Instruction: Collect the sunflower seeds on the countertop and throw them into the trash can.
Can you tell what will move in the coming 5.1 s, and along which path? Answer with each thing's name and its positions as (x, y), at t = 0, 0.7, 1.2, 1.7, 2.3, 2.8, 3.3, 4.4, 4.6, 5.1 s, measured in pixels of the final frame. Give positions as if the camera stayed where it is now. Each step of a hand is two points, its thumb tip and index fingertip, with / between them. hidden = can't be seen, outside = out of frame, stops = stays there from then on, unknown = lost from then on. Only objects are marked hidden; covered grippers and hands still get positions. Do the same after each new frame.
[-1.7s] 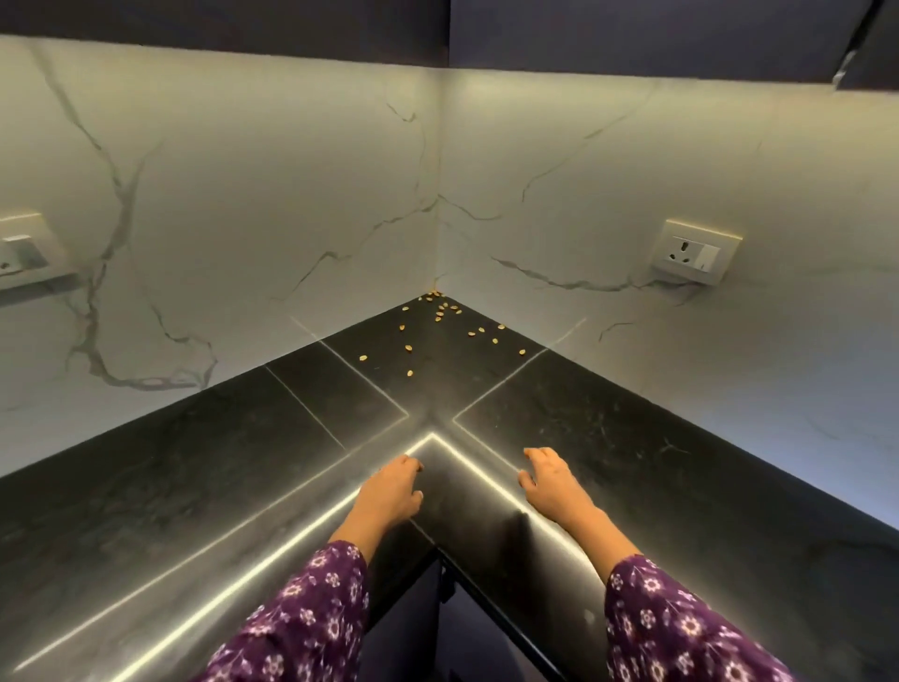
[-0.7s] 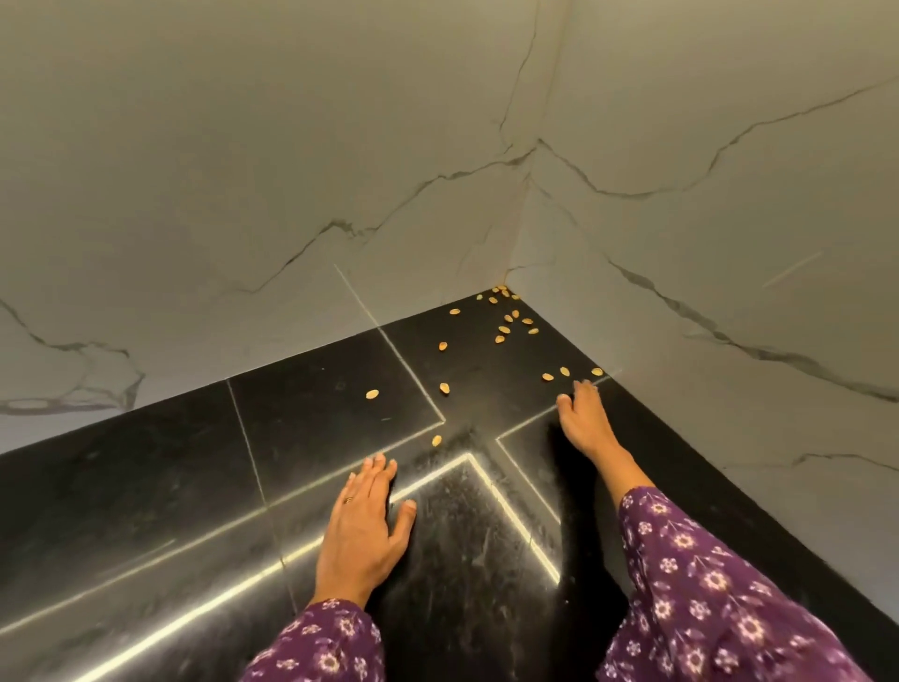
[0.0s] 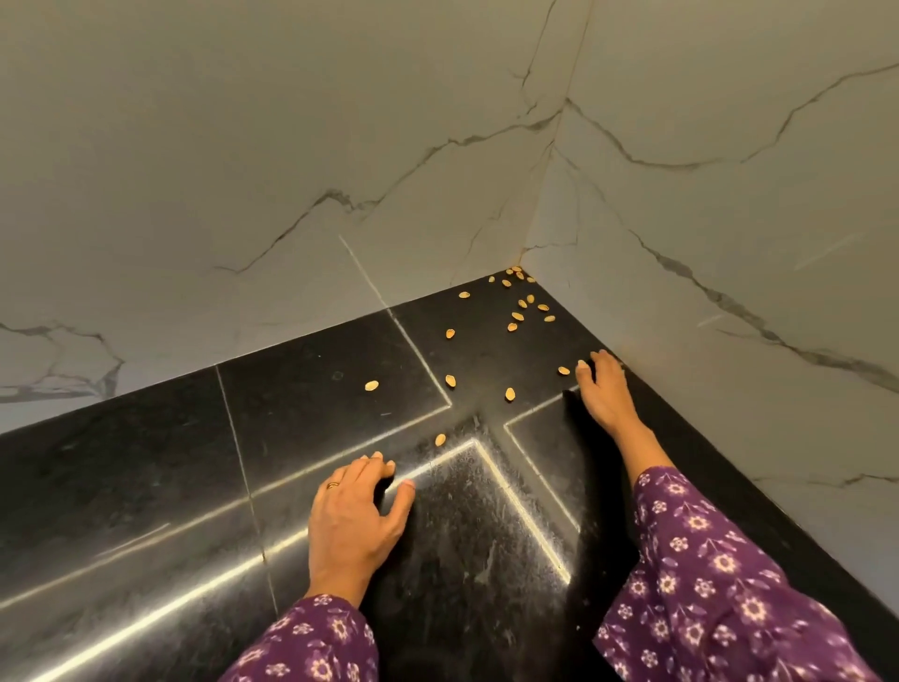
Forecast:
pile of tan seeds: (517, 316) (517, 316) (515, 321) (479, 372) (479, 366) (479, 366) (479, 366) (469, 355) (462, 372) (444, 405)
left hand: (407, 482)/(394, 477) (382, 471)/(386, 445) (383, 432)/(380, 412) (379, 432)/(373, 395) (378, 430)/(373, 395) (378, 429)/(374, 395) (377, 429)/(373, 397) (377, 429)/(372, 395) (375, 428)/(372, 397) (373, 427)/(355, 386)
right hand: (580, 365)/(591, 354) (534, 344)/(542, 325) (542, 322)/(552, 305) (492, 327)/(479, 316) (514, 274)/(508, 268) (482, 309)/(467, 304) (511, 282)/(513, 272) (458, 316)/(443, 309) (443, 358)/(426, 355) (376, 358)/(360, 346)

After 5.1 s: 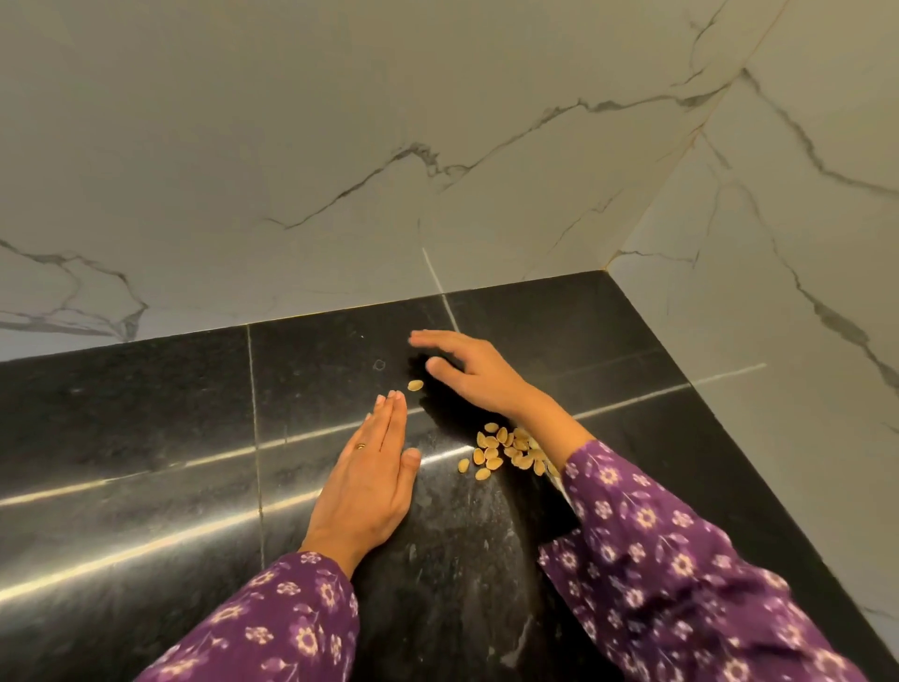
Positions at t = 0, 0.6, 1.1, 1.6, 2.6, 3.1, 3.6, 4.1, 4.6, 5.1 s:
pile of tan seeds: (506, 450) (506, 450) (472, 502) outside outside outside outside outside outside outside
left hand: (414, 450)/(400, 390) (416, 450)/(406, 396) (417, 451)/(410, 396) (419, 455)/(427, 420) outside outside outside outside outside outside
right hand: (429, 359)/(412, 338) (593, 435)/(590, 401) (453, 477)/(458, 448) outside outside outside outside outside outside outside

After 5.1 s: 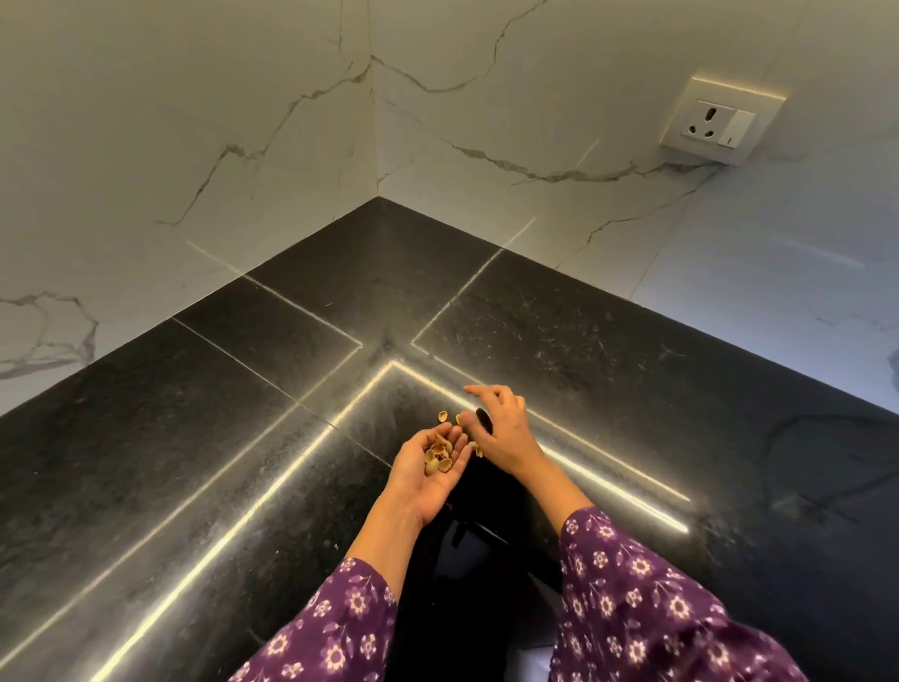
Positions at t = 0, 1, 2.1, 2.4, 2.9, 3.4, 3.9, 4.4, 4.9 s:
pile of tan seeds: (438, 456) (426, 493) (474, 673) hidden hidden hidden hidden hidden hidden
left hand: (441, 433)/(456, 426) (417, 469)/(448, 468) (471, 663)/(485, 654) unknown
right hand: (465, 410)/(465, 392) (482, 382)/(489, 404) (480, 652)/(473, 647) unknown

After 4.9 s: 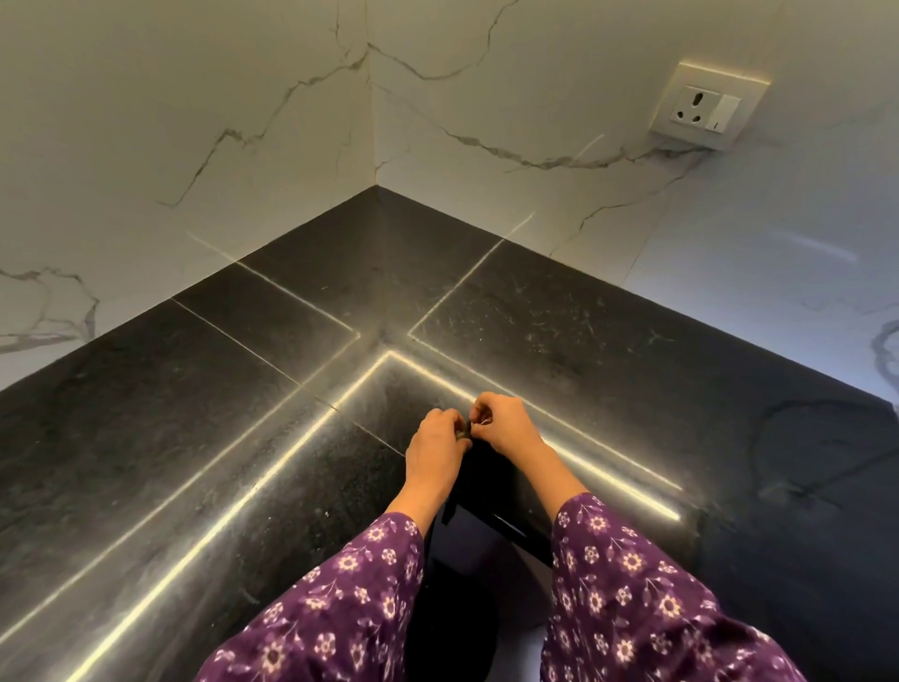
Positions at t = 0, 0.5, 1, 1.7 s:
small cluster of three tan seeds: (468, 425) (516, 453) (489, 599) (464, 647)
left hand: (467, 440)/(461, 432) (458, 443)/(469, 451) (498, 598)/(505, 604) (438, 635)/(435, 638)
right hand: (477, 431)/(473, 423) (515, 446)/(514, 441) (494, 588)/(486, 590) (495, 635)/(481, 626)

